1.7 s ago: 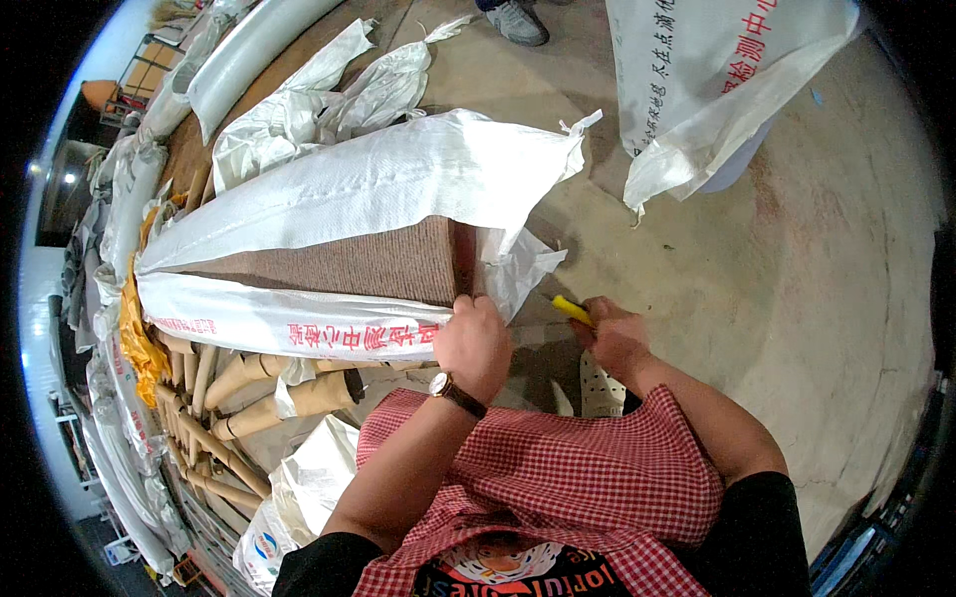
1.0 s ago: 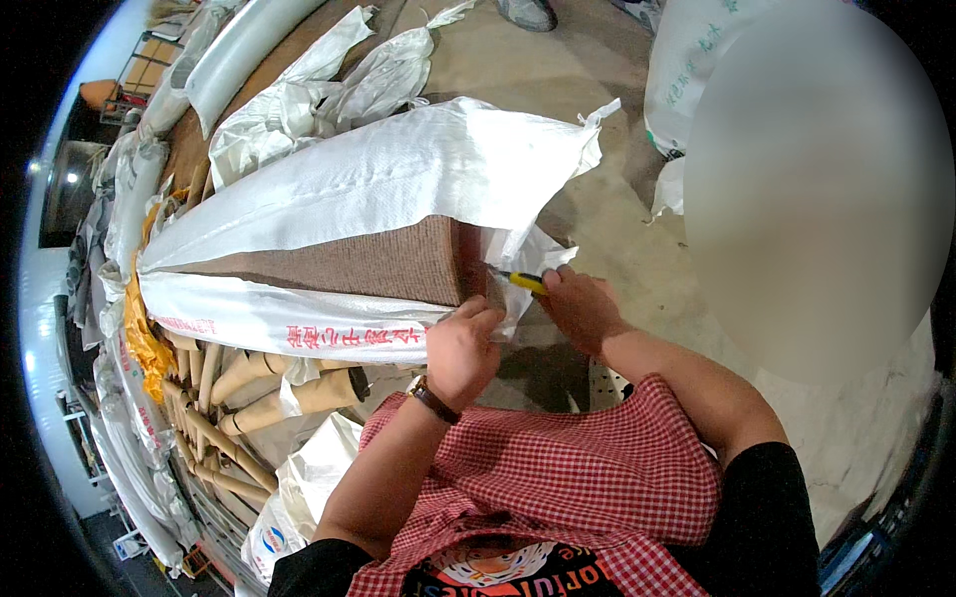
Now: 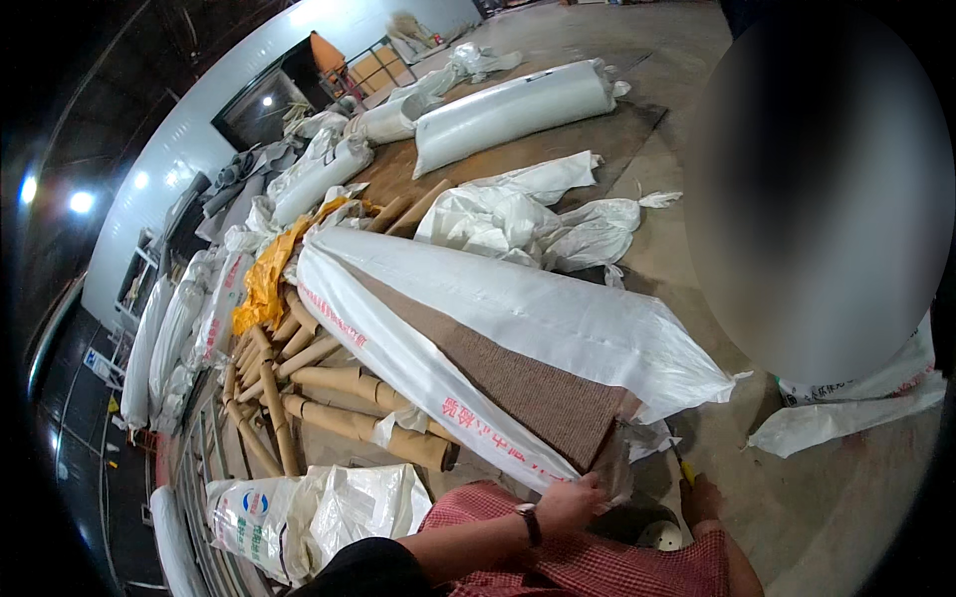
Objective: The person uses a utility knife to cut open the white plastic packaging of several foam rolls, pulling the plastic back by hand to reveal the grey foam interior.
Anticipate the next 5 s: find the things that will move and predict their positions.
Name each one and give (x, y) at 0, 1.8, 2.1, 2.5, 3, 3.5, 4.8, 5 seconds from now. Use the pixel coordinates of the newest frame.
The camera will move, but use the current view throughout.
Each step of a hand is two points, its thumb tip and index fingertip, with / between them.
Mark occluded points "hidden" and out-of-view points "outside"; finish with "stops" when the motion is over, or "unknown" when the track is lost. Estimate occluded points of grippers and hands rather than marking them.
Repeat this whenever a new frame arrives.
yellow utility knife: (686, 469) (658, 457) (647, 462) (657, 466) (681, 480) (684, 365) (701, 496) (669, 570)
white woven plastic roll wrapper with red lettering: (500, 316) (528, 343) (533, 340) (534, 340) (527, 334) (501, 321) (410, 346) (410, 346)
left hand: (590, 517)/(607, 502) (602, 507)/(611, 504) (606, 513)/(610, 506) (598, 536)/(605, 530) (549, 555)/(555, 541) (510, 497)/(508, 472) (527, 449)/(500, 421) outside/(443, 596)
right hand: (683, 489)/(696, 490) (663, 473)/(672, 468) (655, 476)/(664, 469) (659, 481)/(668, 476) (680, 492)/(694, 489) (667, 382)/(691, 357) (686, 513)/(696, 508) (661, 589)/(671, 582)

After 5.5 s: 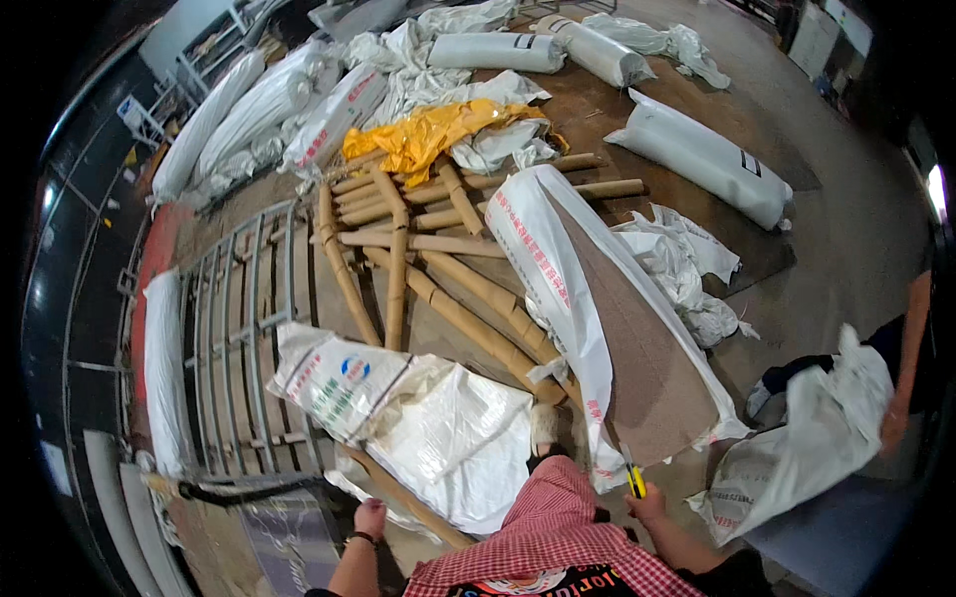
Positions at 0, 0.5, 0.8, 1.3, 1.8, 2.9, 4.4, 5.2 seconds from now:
yellow utility knife: (635, 479) (592, 347) (559, 296) (516, 249) (514, 194) (500, 191) (522, 219) (520, 220)
white woven plastic roll wrapper with red lettering: (571, 298) (571, 298) (571, 298) (571, 298) (571, 298) (571, 298) (570, 266) (571, 270)
left hand: (388, 505)/(385, 503) (367, 455)/(370, 459) (364, 404)/(363, 408) (313, 234)/(313, 236) (362, 195)/(363, 198) (500, 129)/(505, 133) (533, 192)/(532, 199) (539, 204)/(541, 204)
right hand: (627, 496)/(635, 491) (586, 365)/(596, 362) (554, 312)/(565, 312) (502, 257)/(519, 260) (503, 198)/(516, 203) (490, 183)/(488, 191) (517, 208)/(522, 214) (517, 206)/(522, 215)

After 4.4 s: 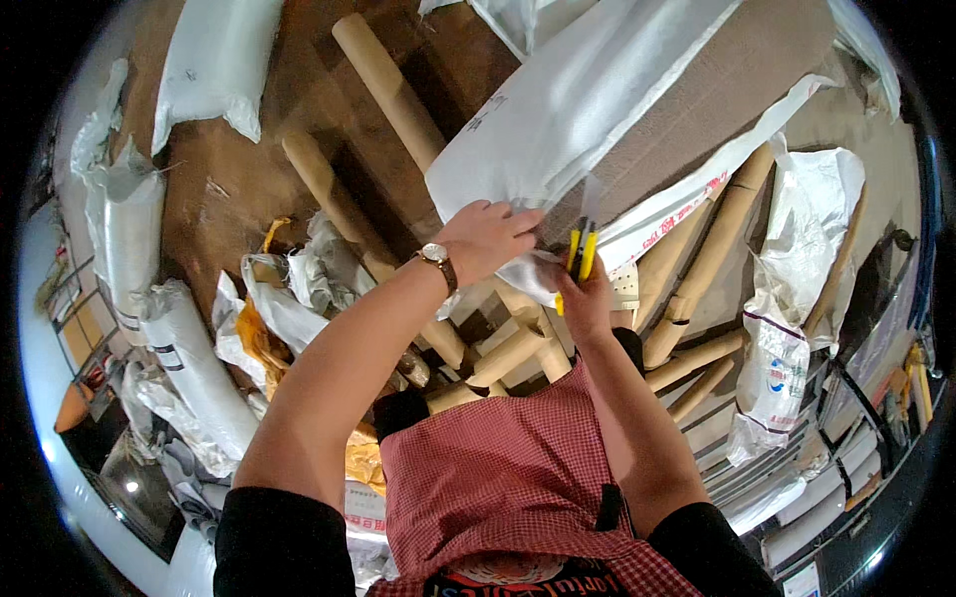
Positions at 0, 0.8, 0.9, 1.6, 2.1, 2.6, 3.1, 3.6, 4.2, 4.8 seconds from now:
yellow utility knife: (581, 251) (562, 251) (562, 251) (573, 216) (514, 194) (501, 190) (544, 262) (461, 261) (444, 257) (425, 272)
white woven plastic roll wrapper with red lettering: (575, 119) (575, 110) (587, 109) (600, 108) (526, 98) (502, 95) (530, 112) (580, 187) (582, 194) (576, 201)
left hand: (502, 248)/(519, 245) (517, 222)/(500, 213) (517, 220)/(504, 212) (519, 196)/(519, 186) (471, 166)/(464, 160) (452, 177)/(453, 174) (476, 201)/(485, 199) (459, 192)/(463, 181) (450, 190)/(453, 181) (434, 195)/(439, 191)
right hand: (556, 271)/(563, 254) (532, 269)/(545, 249) (536, 263)/(549, 247) (541, 233)/(557, 215) (487, 212)/(506, 191) (482, 201)/(500, 192) (503, 250)/(517, 252) (441, 277)/(456, 284) (425, 280)/(438, 289) (406, 291)/(422, 295)

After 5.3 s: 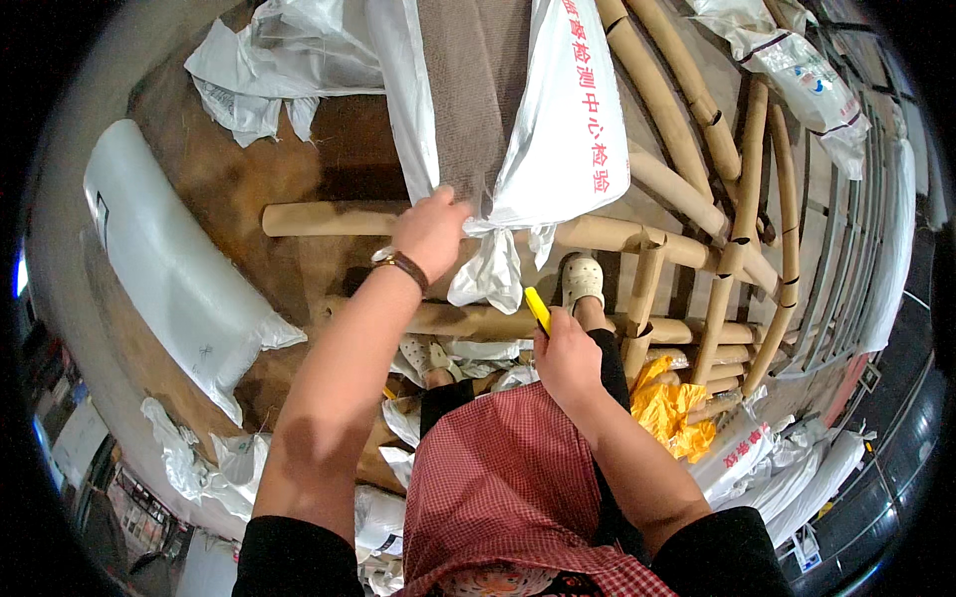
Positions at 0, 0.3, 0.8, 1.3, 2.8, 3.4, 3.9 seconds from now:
yellow utility knife: (536, 307) (519, 283) (533, 300) (516, 281) (503, 292) (499, 269) (483, 256)
white woven plastic roll wrapper with red lettering: (556, 127) (555, 126) (554, 130) (561, 127) (563, 139) (572, 138) (571, 143)
left hand: (458, 232)/(458, 226) (464, 235)/(464, 234) (456, 243)/(454, 235) (446, 245)/(444, 241) (436, 258)/(444, 253) (437, 246)/(436, 241) (430, 257)/(435, 257)
right hand: (537, 330)/(552, 321) (519, 307)/(536, 301) (533, 321)/(548, 315) (521, 302)/(535, 300) (499, 313)/(516, 315) (506, 288)/(518, 285) (488, 276)/(501, 274)

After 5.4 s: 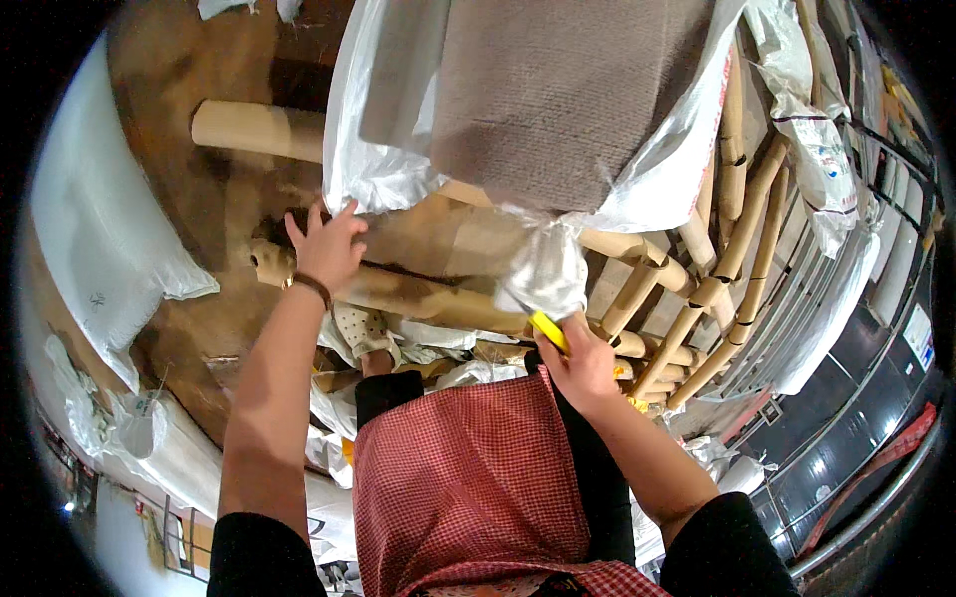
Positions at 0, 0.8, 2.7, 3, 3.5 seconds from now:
yellow utility knife: (548, 330) (721, 203) (602, 300) (108, 72) hidden
white woven plastic roll wrapper with red lettering: (672, 149) (804, 151) hidden hidden hidden
left hand: (357, 248)/(360, 229) (576, 279)/(587, 240) (207, 546)/(207, 524) (146, 532)/(146, 509) (131, 549)/(127, 529)
right hand: (545, 336)/(559, 328) (697, 202)/(703, 211) (526, 370)/(555, 350) (126, 224)/(170, 221) unknown

